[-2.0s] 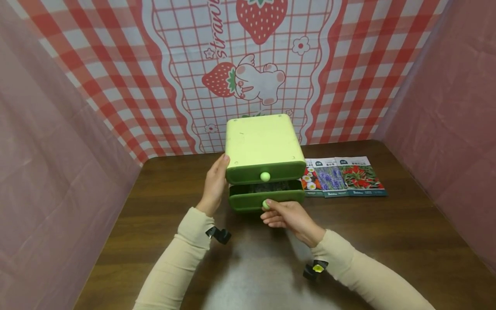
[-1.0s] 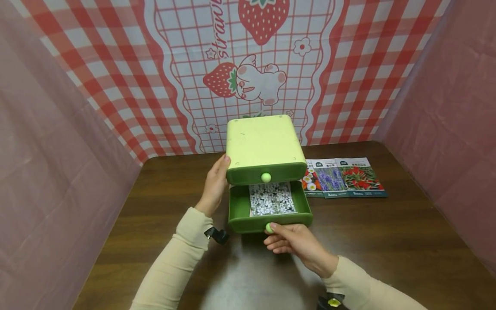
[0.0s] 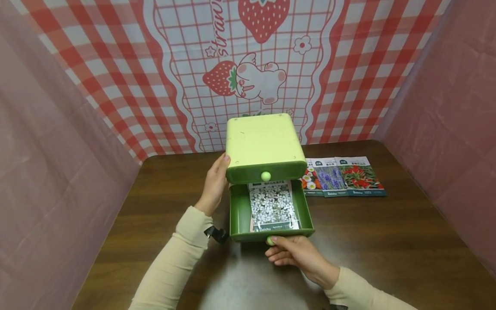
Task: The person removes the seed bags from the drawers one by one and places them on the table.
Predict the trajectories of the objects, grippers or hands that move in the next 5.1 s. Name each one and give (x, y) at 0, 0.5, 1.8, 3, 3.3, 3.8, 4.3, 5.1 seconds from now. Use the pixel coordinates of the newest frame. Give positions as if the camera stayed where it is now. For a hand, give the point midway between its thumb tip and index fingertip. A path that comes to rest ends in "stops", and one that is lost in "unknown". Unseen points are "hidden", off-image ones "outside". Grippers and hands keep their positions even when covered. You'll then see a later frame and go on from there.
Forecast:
white flower seed packet: (274, 207) (274, 207) (274, 207) (270, 207) (269, 207) (266, 207) (260, 207) (258, 206)
right hand: (273, 241) (273, 245) (282, 201) (270, 208) (272, 204) (271, 203) (268, 200) (272, 192)

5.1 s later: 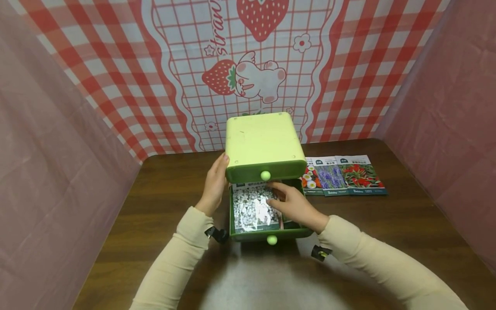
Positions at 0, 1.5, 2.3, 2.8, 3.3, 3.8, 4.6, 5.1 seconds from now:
white flower seed packet: (257, 207) (257, 205) (265, 206) (278, 215) (306, 218) (340, 187) (330, 193) (323, 206)
right hand: (271, 192) (279, 202) (290, 202) (304, 212) (323, 216) (356, 189) (343, 192) (333, 209)

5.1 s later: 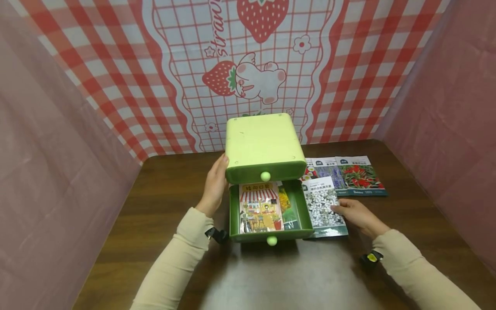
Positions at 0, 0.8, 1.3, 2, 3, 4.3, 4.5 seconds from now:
right hand: (333, 209) (338, 215) (338, 216) (339, 217) (335, 184) (271, 204) (270, 205)

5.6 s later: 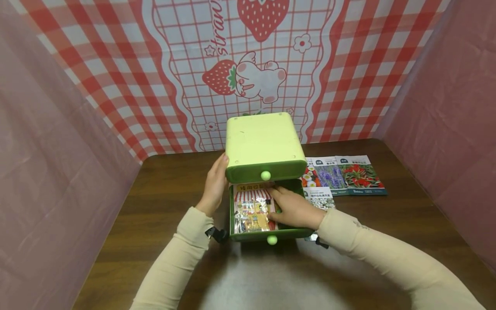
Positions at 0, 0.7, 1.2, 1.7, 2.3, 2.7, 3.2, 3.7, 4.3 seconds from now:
pink illustrated seed packet: (255, 208) (255, 208) (255, 207) (255, 207) (256, 207) (255, 207) (259, 205) (267, 204) (287, 211)
right hand: (271, 200) (268, 201) (268, 197) (274, 189) (275, 195) (270, 208) (275, 201) (285, 202) (301, 208)

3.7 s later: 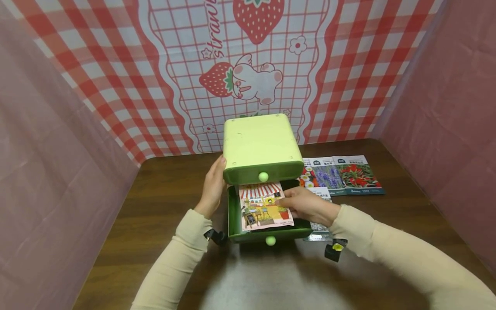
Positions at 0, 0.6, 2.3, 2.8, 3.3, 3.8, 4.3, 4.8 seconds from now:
pink illustrated seed packet: (265, 205) (285, 212) (356, 193) (353, 209) stops
right hand: (283, 202) (299, 208) (368, 193) (368, 207) (367, 213) (367, 213) (368, 214) (368, 197)

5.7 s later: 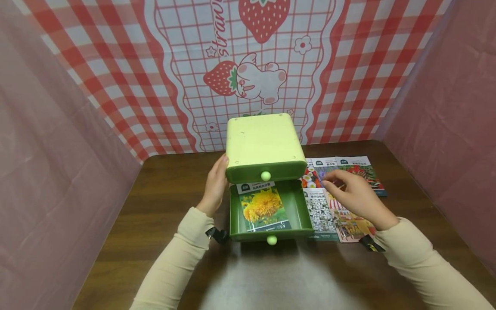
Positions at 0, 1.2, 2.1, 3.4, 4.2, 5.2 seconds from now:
right hand: (324, 183) (270, 201) (267, 203) (275, 190) (271, 205) (293, 200)

